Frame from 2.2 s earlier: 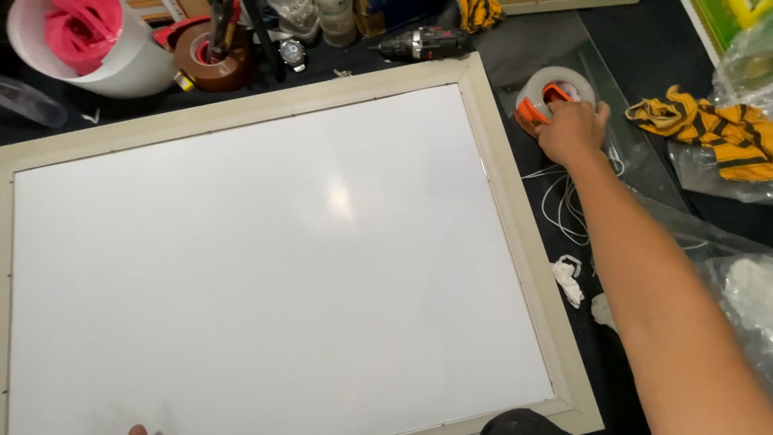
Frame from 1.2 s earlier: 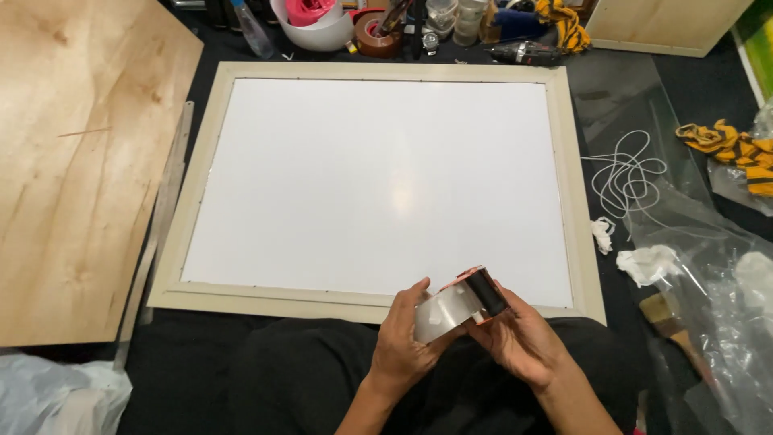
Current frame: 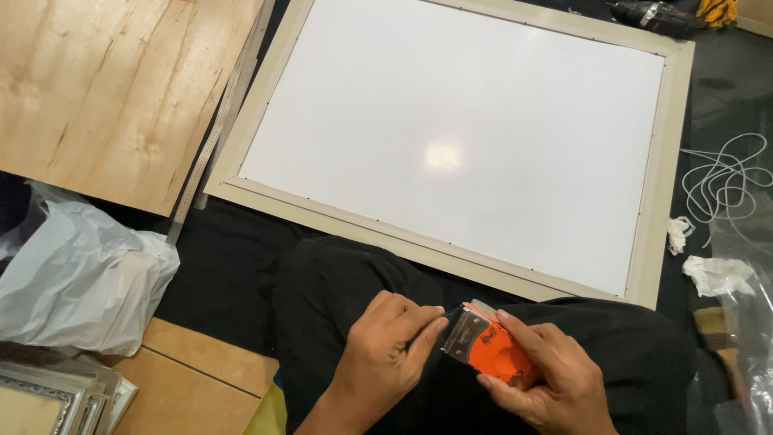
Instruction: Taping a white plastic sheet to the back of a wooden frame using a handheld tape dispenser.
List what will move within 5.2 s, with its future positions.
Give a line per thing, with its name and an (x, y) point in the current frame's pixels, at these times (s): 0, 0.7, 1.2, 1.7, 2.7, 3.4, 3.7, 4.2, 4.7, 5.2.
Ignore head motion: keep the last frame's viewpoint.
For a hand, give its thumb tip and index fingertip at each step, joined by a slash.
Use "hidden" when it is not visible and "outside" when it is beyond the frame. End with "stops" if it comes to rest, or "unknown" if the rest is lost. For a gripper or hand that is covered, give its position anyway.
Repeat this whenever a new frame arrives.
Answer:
orange tape dispenser with clear tape roll: (493, 347) (504, 313) (538, 298) (489, 294) (407, 287) (491, 336) (491, 350) (487, 353) (486, 363) (481, 370)
crumpled scrap of clear tape: hidden (396, 289) (367, 267) (152, 258) (90, 200) stops
left hand: (443, 323)/(442, 313) (402, 305)/(396, 273) (367, 284)/(353, 255) (159, 254)/(160, 260) (158, 188)/(131, 189) (435, 333)/(444, 315) (436, 327)/(436, 326) (433, 328)/(433, 332) (421, 331)/(420, 338) (431, 331)/(423, 343)
right hand: (483, 376)/(505, 315) (492, 338)/(524, 285) (523, 326)/(565, 267) unknown

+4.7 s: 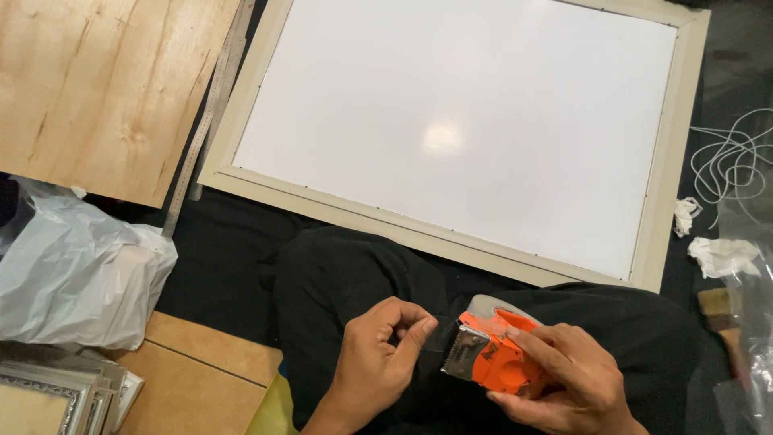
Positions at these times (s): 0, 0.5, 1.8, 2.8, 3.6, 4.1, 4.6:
orange tape dispenser with clear tape roll: (495, 350) (490, 357) (486, 366) outside (692, 330) (682, 311) (682, 311)
short strip of clear tape: hidden hidden (429, 333) (535, 286) (479, 266) (468, 277) (477, 252)
left hand: (429, 321)/(429, 328) (440, 321)/(431, 333) (421, 312)/(410, 327) (520, 295)/(521, 280) (468, 275)/(434, 212) (458, 279)/(422, 219) (468, 278)/(418, 224)
right hand: (488, 388)/(518, 331) (479, 388)/(504, 323) (487, 395)/(506, 329) outside (660, 332)/(690, 322) (749, 331)/(767, 336) (508, 209)/(491, 214)

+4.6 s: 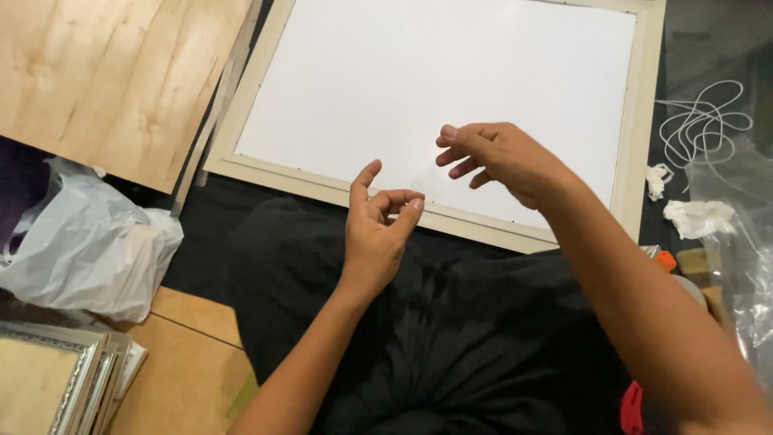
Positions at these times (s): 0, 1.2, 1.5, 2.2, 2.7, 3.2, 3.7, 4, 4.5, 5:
short strip of clear tape: (429, 181) (571, 176) (594, 175) (416, 160) (405, 172) (397, 183) (397, 185) (391, 184) stops
left hand: (419, 201)/(378, 162) (378, 168)/(342, 124) (386, 179)/(369, 136) (407, 166)/(404, 175) (406, 176)/(404, 184) (400, 191)/(400, 197) (398, 192)/(399, 199) (392, 191)/(395, 197) stops
right hand: (444, 129)/(441, 148) (613, 180)/(692, 162) (604, 164)/(615, 160) (419, 164)/(417, 168) (410, 176)/(407, 179) (405, 186)/(403, 189) (403, 190)/(401, 191) (421, 179)/(423, 175) (417, 184)/(427, 167) (422, 180)/(426, 165)

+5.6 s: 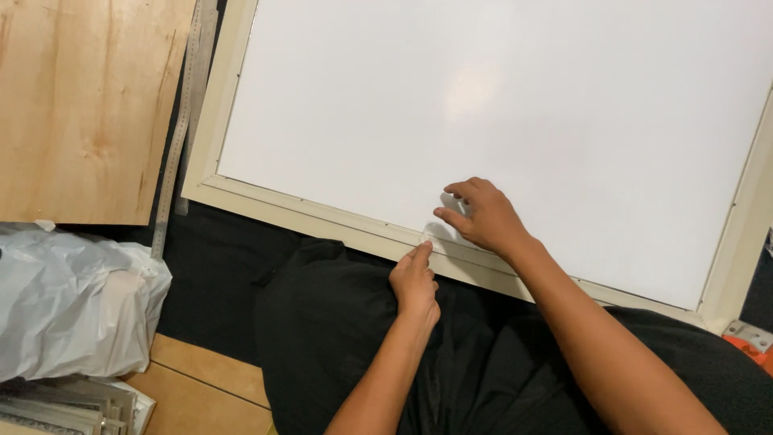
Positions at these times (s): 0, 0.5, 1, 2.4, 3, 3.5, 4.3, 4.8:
right hand: (440, 210)/(448, 192) (432, 215)/(442, 188) (432, 214)/(444, 186) (424, 227)/(443, 186) (443, 230)/(440, 188) (432, 227)/(440, 187) (423, 231)/(439, 183) (427, 204)/(430, 172)

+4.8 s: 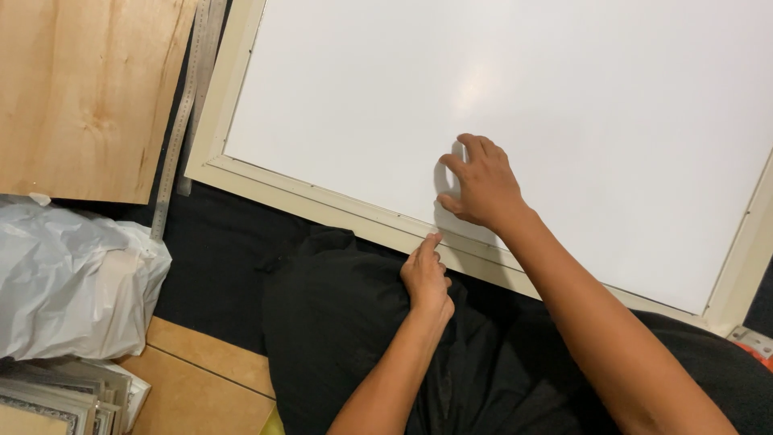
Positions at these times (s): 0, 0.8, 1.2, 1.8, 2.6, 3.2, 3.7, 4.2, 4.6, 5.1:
left hand: (437, 235)/(442, 240) (433, 235)/(442, 236) (433, 235)/(442, 236) (434, 234)/(442, 236) (431, 236)/(441, 236) (428, 239)/(440, 239) (430, 240)/(440, 237) (419, 239)/(424, 240) (418, 239)/(423, 242) (394, 187)/(392, 157)
right hand: (443, 198)/(447, 165) (443, 219)/(440, 172) (442, 221)/(439, 173) (443, 220)/(440, 171) (441, 226)/(438, 172) (440, 227)/(434, 173) (451, 232)/(435, 172) (448, 232)/(434, 171) (446, 229)/(435, 173) (444, 275)/(443, 209)

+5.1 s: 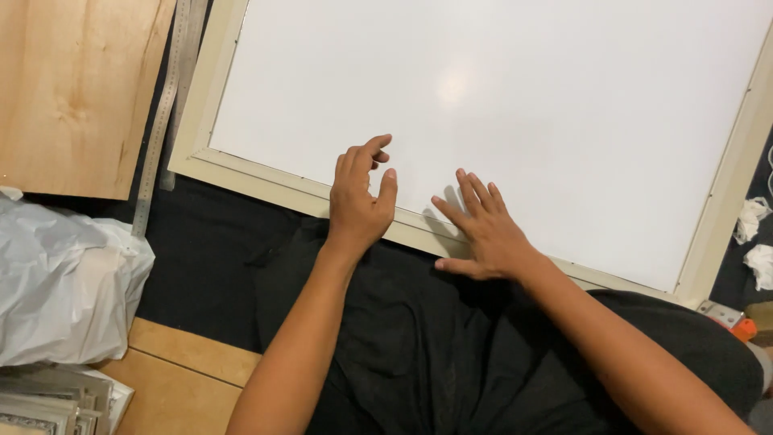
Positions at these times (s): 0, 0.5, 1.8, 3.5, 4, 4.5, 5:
orange tape dispenser with clear tape roll: (734, 324) (734, 324) (734, 324) (647, 378) (581, 369) (576, 409) outside
left hand: (391, 173)/(388, 144) (364, 147)/(340, 134) (443, 217)/(410, 142) outside (513, 399)/(530, 381) (522, 427)/(520, 400) (528, 400)/(522, 406)
right hand: (438, 262)/(435, 198) (434, 271)/(422, 206) (608, 272)/(610, 251) (694, 377)/(656, 369) (627, 419)/(612, 369) outside/(596, 427) outside

